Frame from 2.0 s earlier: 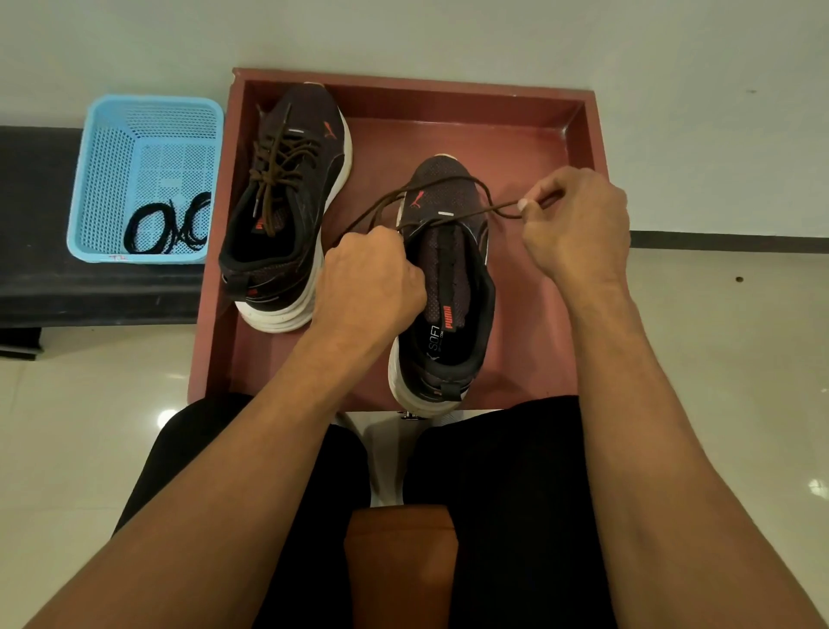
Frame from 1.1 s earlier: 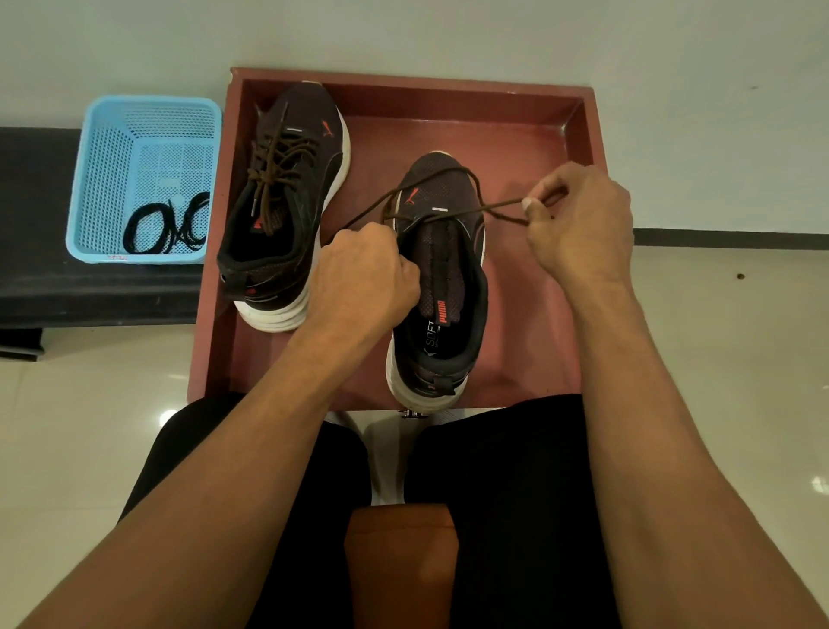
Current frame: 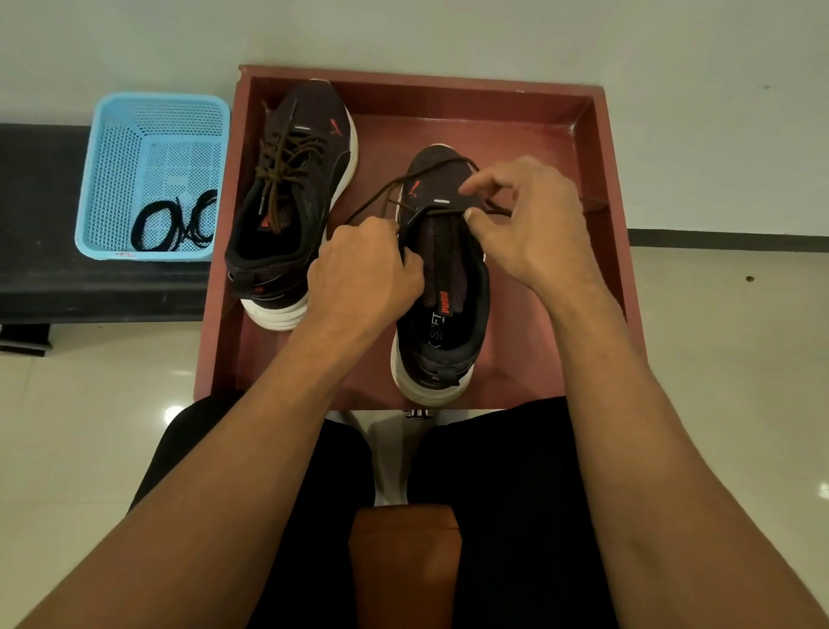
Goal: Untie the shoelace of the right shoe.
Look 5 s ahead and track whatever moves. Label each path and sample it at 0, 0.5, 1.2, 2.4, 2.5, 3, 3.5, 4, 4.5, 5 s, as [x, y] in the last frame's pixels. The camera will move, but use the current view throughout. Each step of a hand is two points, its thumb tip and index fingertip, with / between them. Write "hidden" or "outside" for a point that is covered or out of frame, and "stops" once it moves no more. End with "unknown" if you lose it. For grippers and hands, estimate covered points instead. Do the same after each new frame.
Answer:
brown shoelace: [447, 201] [424, 201] [457, 161] [455, 153] [454, 153] [509, 4] [661, 46] [598, 119] [561, 145] [542, 165]
left hand: [408, 247]/[396, 253] [422, 212]/[412, 216] [419, 210]/[413, 208] [407, 186]/[407, 176] [412, 175]/[408, 166] [454, 63]/[459, 32] [578, 79]/[594, 68] [531, 139]/[545, 121] [507, 144]/[516, 129] [487, 124]/[506, 129]
right hand: [468, 209]/[465, 192] [421, 213]/[428, 209] [498, 198]/[495, 200] [472, 159]/[469, 146] [470, 157]/[471, 143] [538, 8]/outside [649, 30]/[638, 13] [598, 122]/[571, 100] [559, 145]/[550, 140] [633, 125]/[602, 94]

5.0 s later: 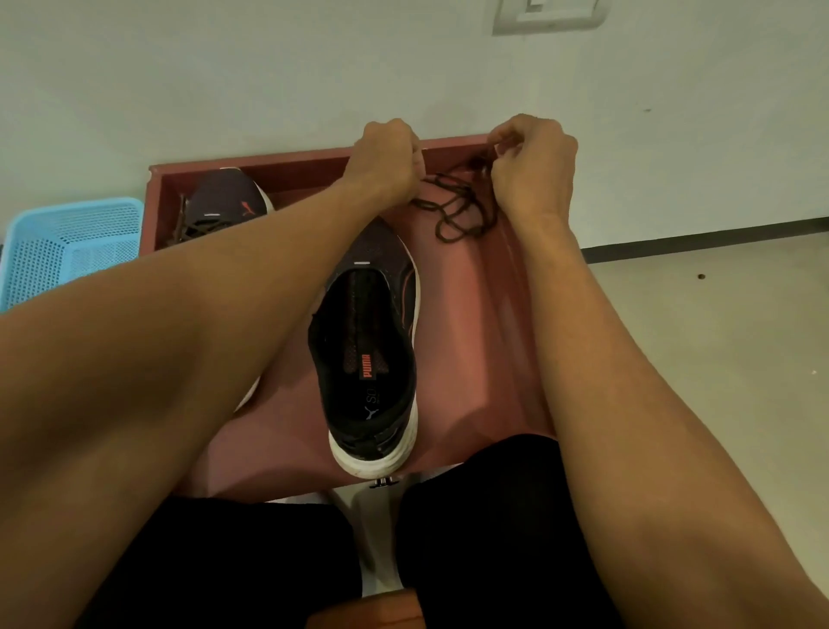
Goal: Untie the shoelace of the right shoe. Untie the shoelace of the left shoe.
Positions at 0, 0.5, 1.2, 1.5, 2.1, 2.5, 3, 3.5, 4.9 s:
dark sneaker with white sole: [368, 348] [368, 348] [345, 364] [314, 323] [168, 397] stops
dark sneaker with white sole: [223, 208] [223, 208] [223, 208] [223, 208] [223, 208] [223, 208] [211, 305] [253, 393] [238, 415]
brown shoelace: [197, 230] [197, 230] [197, 230] [197, 230] [197, 230] [197, 230] [197, 230] [197, 230] [259, 344]
left hand: [399, 182]/[417, 184] [357, 180]/[361, 170] [318, 348]/[315, 329] [304, 295]/[306, 289] [252, 251]/[242, 230] [133, 288]/[119, 261] [161, 324]/[159, 287] [232, 433]/[218, 387] [130, 471]/[121, 471]
right hand: [526, 163]/[493, 141] [432, 163]/[409, 155] [394, 338]/[387, 292] [371, 282]/[352, 255] [321, 229]/[336, 191] [178, 301]/[221, 250] [214, 325]/[223, 296] [282, 416]/[275, 378] [294, 266]/[298, 280]

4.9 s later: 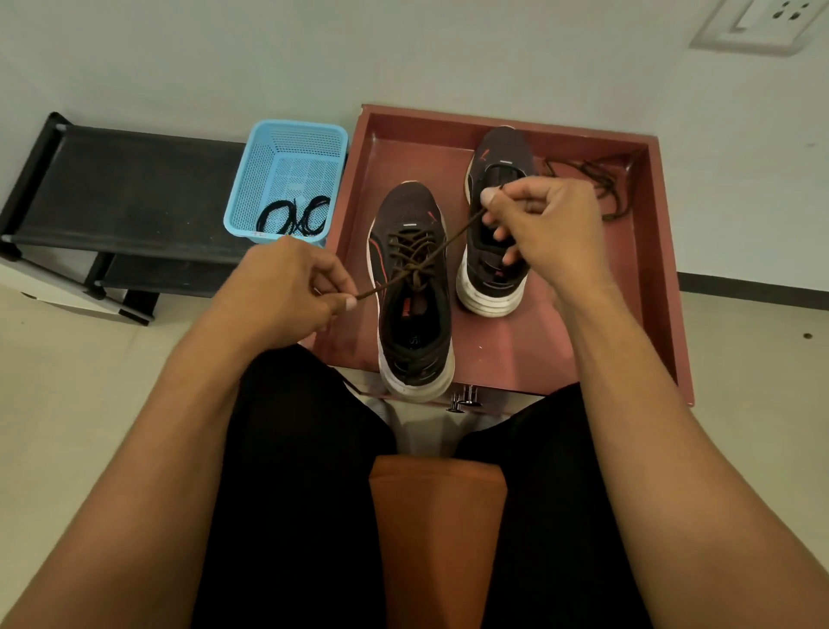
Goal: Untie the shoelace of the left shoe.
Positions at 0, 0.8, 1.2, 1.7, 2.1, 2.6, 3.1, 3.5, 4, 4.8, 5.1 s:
brown shoelace: [413, 259] [413, 262] [417, 264] [414, 260] [414, 258] [425, 258] [415, 256] [416, 254] [431, 257] [433, 254] [422, 252]
left hand: [350, 302]/[350, 298] [393, 250]/[401, 253] [412, 278]/[411, 271] [349, 228]/[347, 217] [327, 228]/[321, 198] [431, 286]/[428, 271] [400, 271]/[403, 250] [400, 260]/[390, 260] [440, 290]/[432, 272] [442, 284]/[432, 268] [403, 268]/[390, 269]
right hand: [491, 194]/[489, 206] [434, 268]/[430, 256] [435, 276]/[432, 270] [492, 204]/[494, 199] [519, 184]/[541, 159] [429, 285]/[449, 291] [446, 282]/[447, 292] [445, 280]/[448, 293] [444, 280]/[448, 293] [448, 277]/[450, 291] [454, 273]/[456, 288]

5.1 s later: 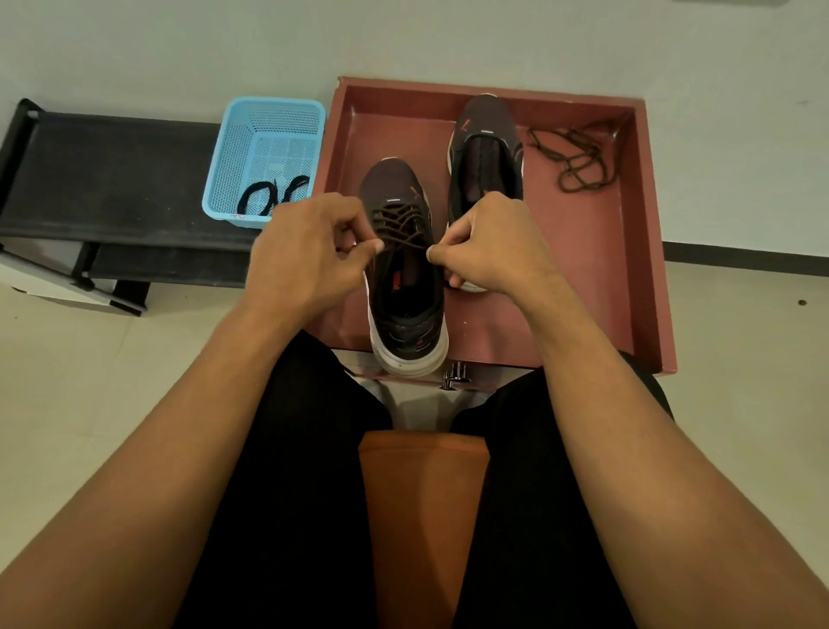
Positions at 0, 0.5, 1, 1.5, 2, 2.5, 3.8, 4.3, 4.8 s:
brown shoelace: [399, 227] [389, 234] [388, 230] [395, 228] [398, 230] [377, 228] [384, 234] [406, 233] [409, 229]
left hand: [378, 243]/[365, 245] [327, 180]/[295, 163] [398, 259]/[375, 277] [371, 255]/[367, 276] [369, 255]/[365, 278] [367, 253]/[366, 270] [348, 230]/[346, 232] [394, 236]/[390, 229] [407, 248]/[403, 224]
right hand: [432, 247]/[433, 262] [419, 256]/[432, 260] [388, 252]/[390, 235] [403, 239]/[399, 217] [450, 226]/[458, 225] [379, 252]/[386, 249] [414, 246]/[421, 252] stops

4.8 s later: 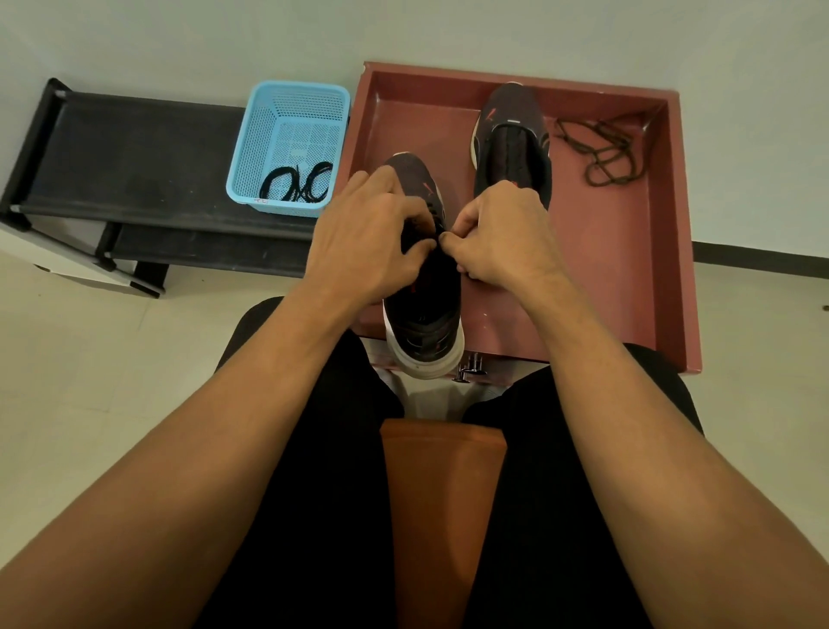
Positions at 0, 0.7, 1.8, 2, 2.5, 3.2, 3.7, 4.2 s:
dark sneaker with white sole: [425, 270] [419, 263] [408, 269] stops
brown shoelace: [435, 218] [406, 218] [418, 221] [416, 217] [410, 218] [405, 219] [395, 230] [420, 222]
left hand: [433, 237]/[429, 213] [359, 189]/[347, 185] [379, 246]/[379, 256] stops
right hand: [442, 233]/[449, 243] [450, 235]/[454, 248] [456, 207]/[462, 207] [434, 215]/[432, 191] [437, 211]/[447, 211] [412, 229]/[421, 224] [392, 242]/[399, 224] [464, 213]/[472, 213]

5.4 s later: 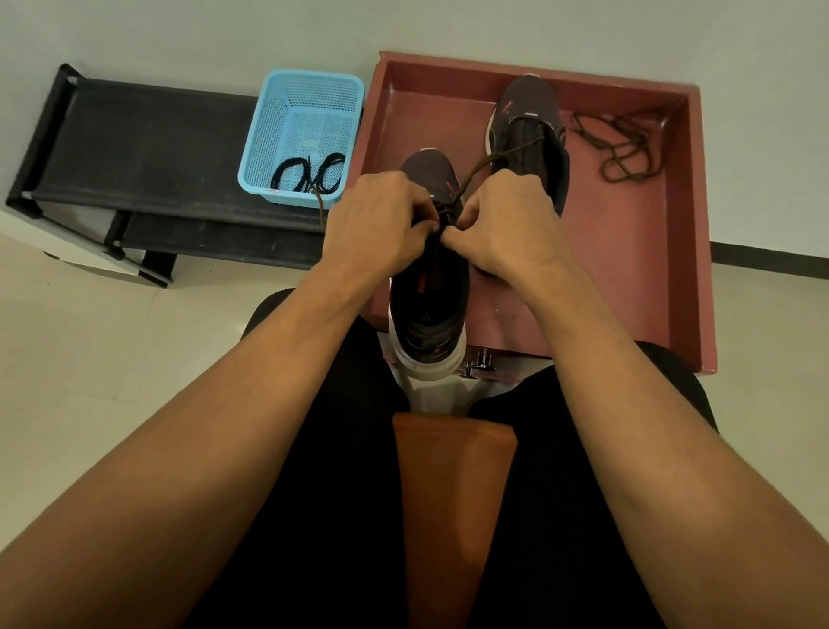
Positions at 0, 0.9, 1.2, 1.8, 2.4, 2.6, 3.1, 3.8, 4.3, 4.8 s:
brown shoelace: [449, 205] [457, 203] [452, 207] [440, 211] [447, 212] [430, 212] [429, 211] [413, 207] [423, 218] [416, 217]
left hand: [439, 221]/[439, 215] [456, 251]/[449, 219] [451, 229]/[449, 214] [415, 204]/[425, 185] [443, 225]/[441, 213] [408, 205]/[403, 203] [414, 213]/[415, 194] [352, 169]/[347, 171] [423, 224]/[404, 235] [409, 232]/[399, 234]
right hand: [447, 225]/[463, 226] [459, 226]/[457, 230] [455, 227]/[456, 231] [464, 229]/[463, 234] [459, 228]/[454, 234] [460, 229]/[455, 238] [461, 229]/[456, 237] [468, 230]/[462, 239] [428, 227]/[421, 209] [428, 222]/[434, 217]

